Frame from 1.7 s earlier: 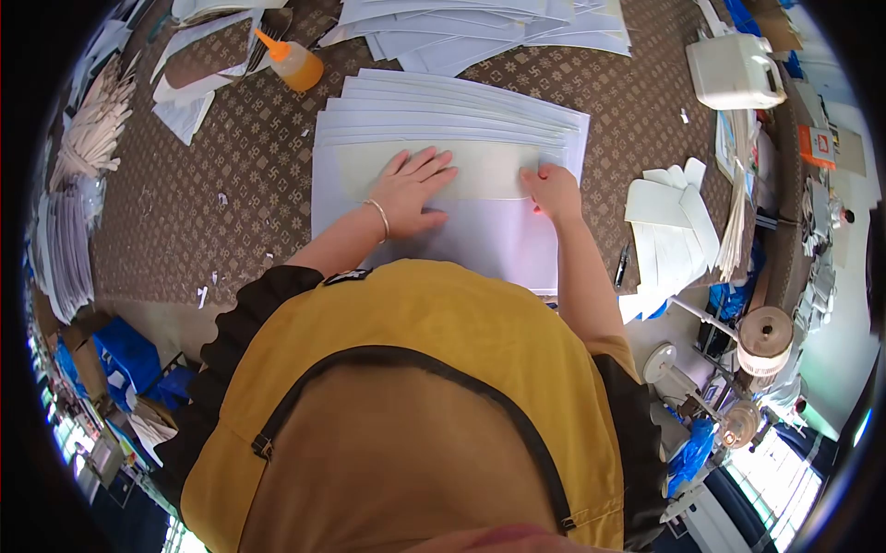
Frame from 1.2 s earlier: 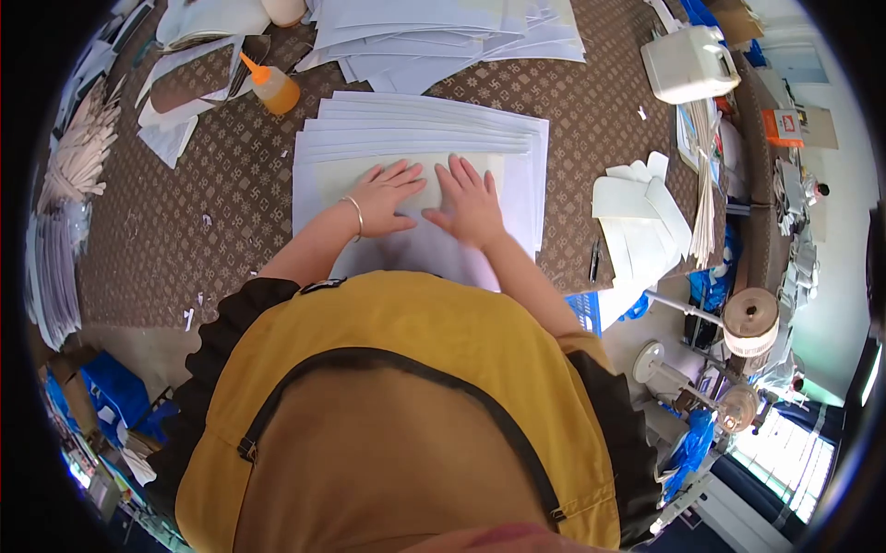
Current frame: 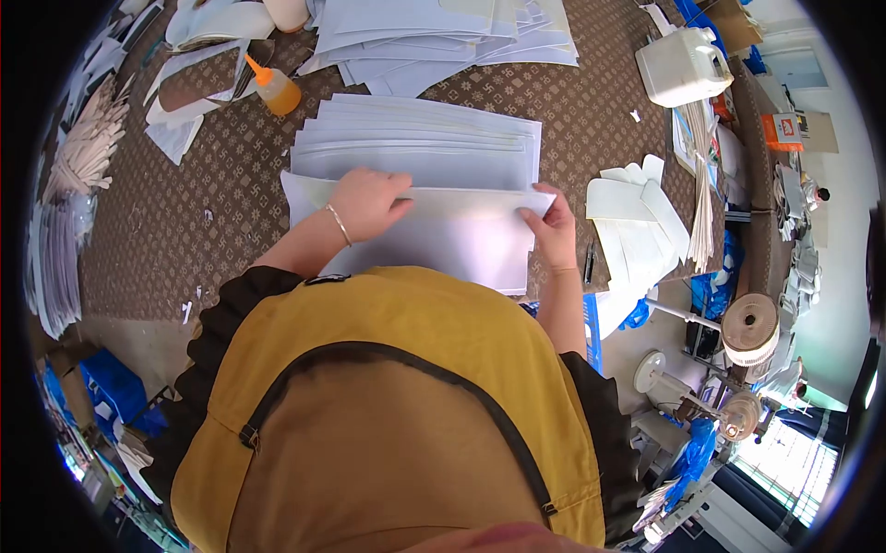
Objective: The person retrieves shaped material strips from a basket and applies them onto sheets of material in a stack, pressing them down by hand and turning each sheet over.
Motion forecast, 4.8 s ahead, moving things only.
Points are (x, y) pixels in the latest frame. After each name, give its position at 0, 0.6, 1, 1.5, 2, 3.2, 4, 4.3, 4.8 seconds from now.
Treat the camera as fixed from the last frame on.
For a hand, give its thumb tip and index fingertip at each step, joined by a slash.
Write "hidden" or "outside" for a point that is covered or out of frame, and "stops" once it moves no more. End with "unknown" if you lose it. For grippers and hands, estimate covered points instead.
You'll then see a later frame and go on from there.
white rectangular sheet: (413, 238) (405, 239) (503, 144) (424, 204) (436, 195) outside stops
cream rounded strip: (422, 203) (416, 204) (561, 98) (448, 154) (467, 157) outside stops
cream rounded strip: (666, 217) (666, 217) (666, 217) (666, 217) (666, 217) (666, 217) (690, 208) (739, 255) (708, 282)
left hand: (403, 204)/(392, 194) (293, 200)/(284, 188) (307, 158)/(301, 153) (394, 172)/(397, 132) (369, 139)/(370, 115) (328, 200)/(310, 166) (341, 221)/(338, 189) (348, 218)/(351, 188) (344, 220)/(348, 197)
right hand: (520, 212)/(528, 190) (538, 224)/(536, 207) (643, 209)/(652, 189) (523, 199)/(521, 194) (543, 211)/(544, 200) (612, 214)/(632, 207) (697, 216)/(695, 219) (767, 284)/(766, 286) (739, 305)/(742, 300)

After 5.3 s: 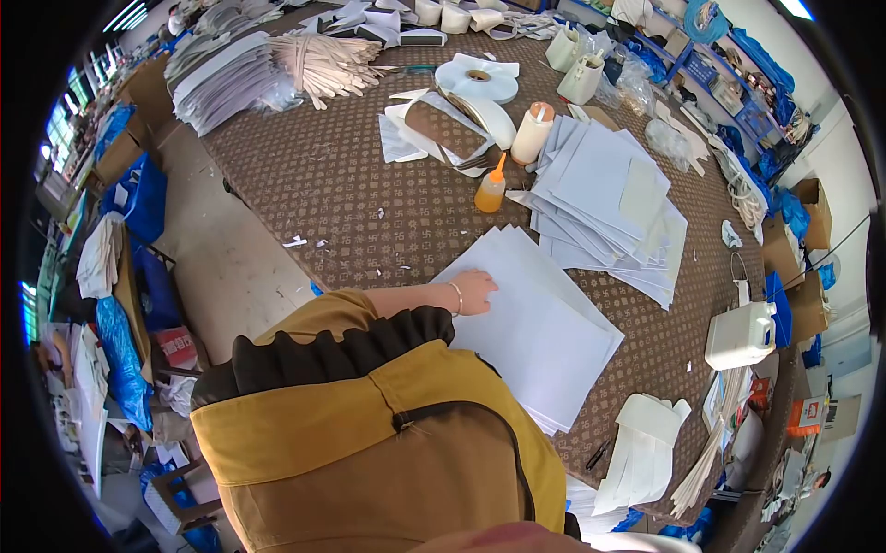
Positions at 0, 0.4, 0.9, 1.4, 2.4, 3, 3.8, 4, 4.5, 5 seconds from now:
white rectangular sheet: (515, 332) (515, 332) (515, 332) (500, 353) (512, 345) (504, 333) (494, 343) stops
cream rounded strip: (631, 449) (551, 365) (476, 300) (510, 300) (486, 316) (473, 304) (481, 309) (487, 318) (561, 342) (565, 360)
left hand: (490, 308)/(498, 294) (532, 368)/(533, 359) (427, 267)/(433, 269) (466, 257)/(474, 259) (457, 265)/(458, 264) (454, 266)/(455, 266) (449, 257)/(454, 256) (456, 264)/(462, 263) (537, 344)/(557, 331) (520, 290)/(525, 302)
right hand: outside (569, 353)/(574, 347) (573, 375)/(587, 373) (580, 392)/(591, 394) (553, 412)/(554, 391) (535, 314)/(530, 294) (565, 392)/(561, 387) (563, 396)/(566, 398) (596, 347)/(577, 341) (617, 397)/(607, 379)

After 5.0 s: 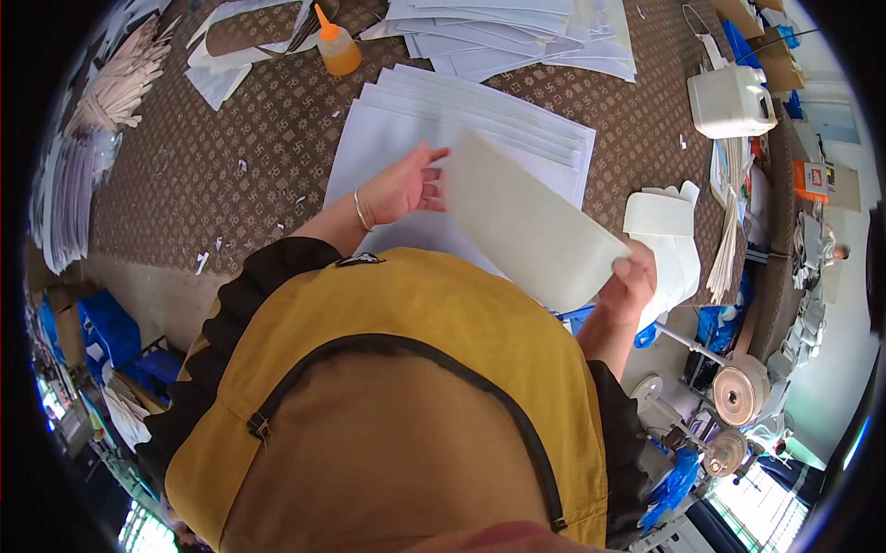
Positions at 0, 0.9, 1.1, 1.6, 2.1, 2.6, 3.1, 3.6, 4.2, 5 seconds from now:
cream rounded strip: (533, 224) (466, 159) stops
left hand: (433, 153)/(449, 158) (389, 144)/(382, 155) (391, 142)/(384, 153) (393, 139)/(387, 149) (389, 140)/(384, 151) (387, 137)/(384, 147) (387, 135)/(383, 148) stops
right hand: (620, 270)/(600, 244) (542, 188)/(539, 196) (544, 187)/(540, 195) stops

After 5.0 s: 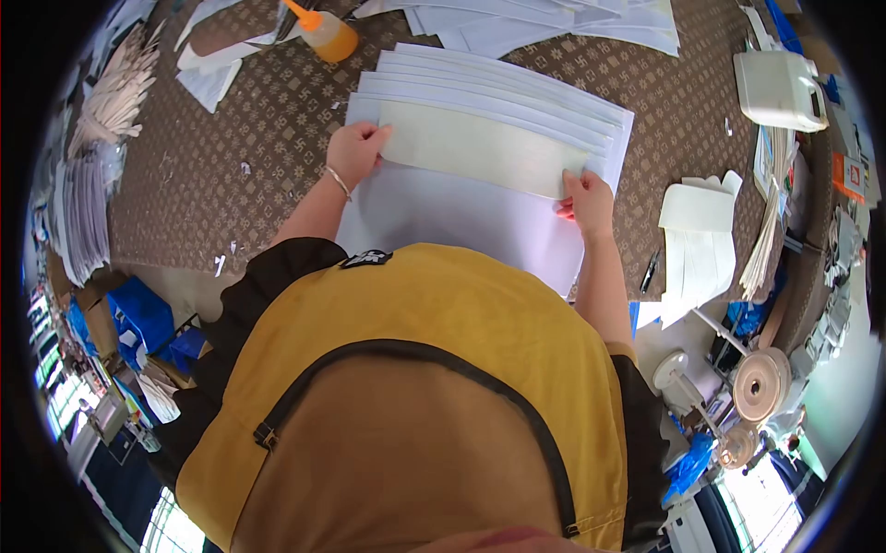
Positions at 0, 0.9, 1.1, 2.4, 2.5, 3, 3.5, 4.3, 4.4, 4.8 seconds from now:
cream rounded strip: (480, 147) (501, 136) (676, 153) (470, 169) (474, 161) (480, 145) stops
left hand: (390, 127)/(384, 144) (377, 117)/(388, 120) (390, 125)/(391, 112) (380, 149)/(392, 139) (385, 142)/(392, 136) (392, 127)/(386, 133) (394, 126)/(383, 135) stops
right hand: (567, 173)/(569, 192) (471, 128)/(485, 121) (708, 151)/(695, 150) (562, 199)/(560, 198) (567, 186)/(567, 195) (565, 166)/(568, 187) stops

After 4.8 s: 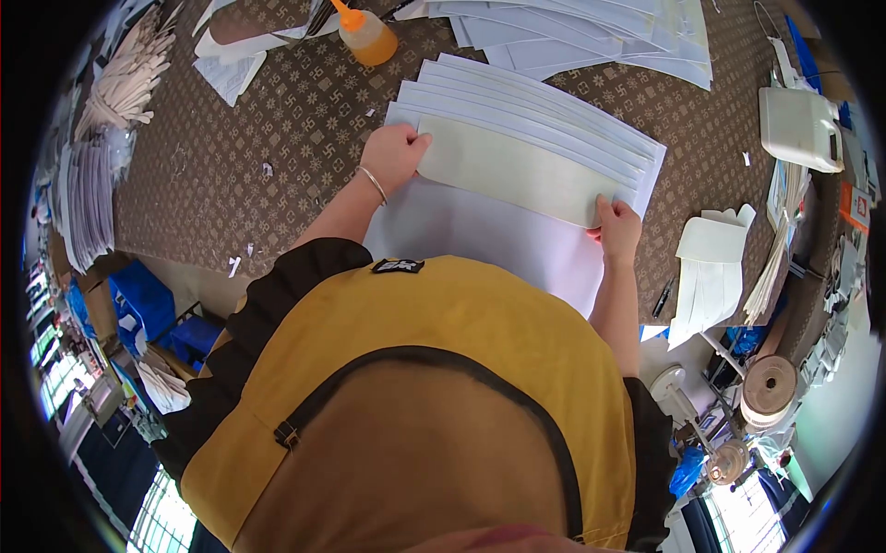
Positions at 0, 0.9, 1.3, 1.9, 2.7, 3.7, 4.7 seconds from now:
white rectangular sheet: (491, 221) (491, 221) (503, 243) (530, 257) outside stops
cream rounded strip: (516, 169) (528, 174) (529, 192) (555, 185) outside stops
cream rounded strip: (712, 239) (712, 239) (712, 239) (712, 239) (712, 239) (680, 210) (490, 184)
left hand: (429, 139)/(415, 151) (524, 193)/(543, 154) (539, 185)/(536, 167) (323, 182)/(324, 169) (432, 247)/(434, 221) (625, 234)/(621, 194) (436, 201)/(447, 194)
right hand: (601, 196)/(598, 216) (542, 206)/(573, 170) (611, 215)/(623, 194) (688, 252)/(683, 230) (656, 182)/(660, 185) (681, 257)/(685, 252) (605, 238)/(582, 215)

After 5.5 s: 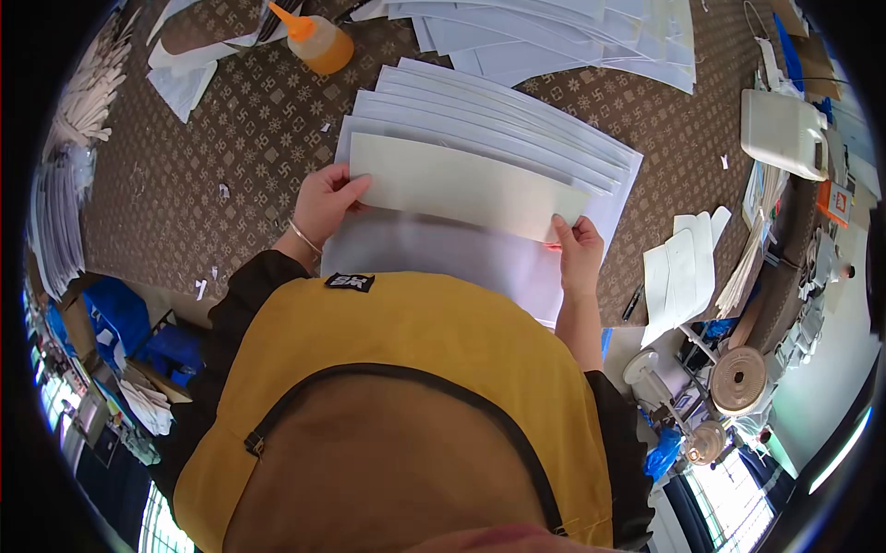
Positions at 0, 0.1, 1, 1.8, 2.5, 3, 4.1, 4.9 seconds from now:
cream rounded strip: (468, 185) (471, 183) (478, 177) (476, 174) (478, 174) (481, 173) (492, 183) (543, 207)
white rectangular sheet: (454, 235) (454, 235) (454, 235) (454, 235) (454, 235) (454, 235) (454, 235) (512, 233)
left hand: (366, 178)/(368, 181) (369, 176)/(368, 184) (378, 163)/(372, 177) (377, 158)/(367, 174) (381, 158)/(370, 175) (383, 157)/(370, 173) (469, 210)/(487, 162) (367, 222)/(386, 195)
right hand: (558, 218)/(558, 220) (562, 213)/(560, 220) (567, 203)/(563, 218) (567, 201)/(562, 221) (572, 201)/(565, 216) (573, 200)/(565, 213) (543, 199)/(582, 168) (645, 248)/(637, 236)

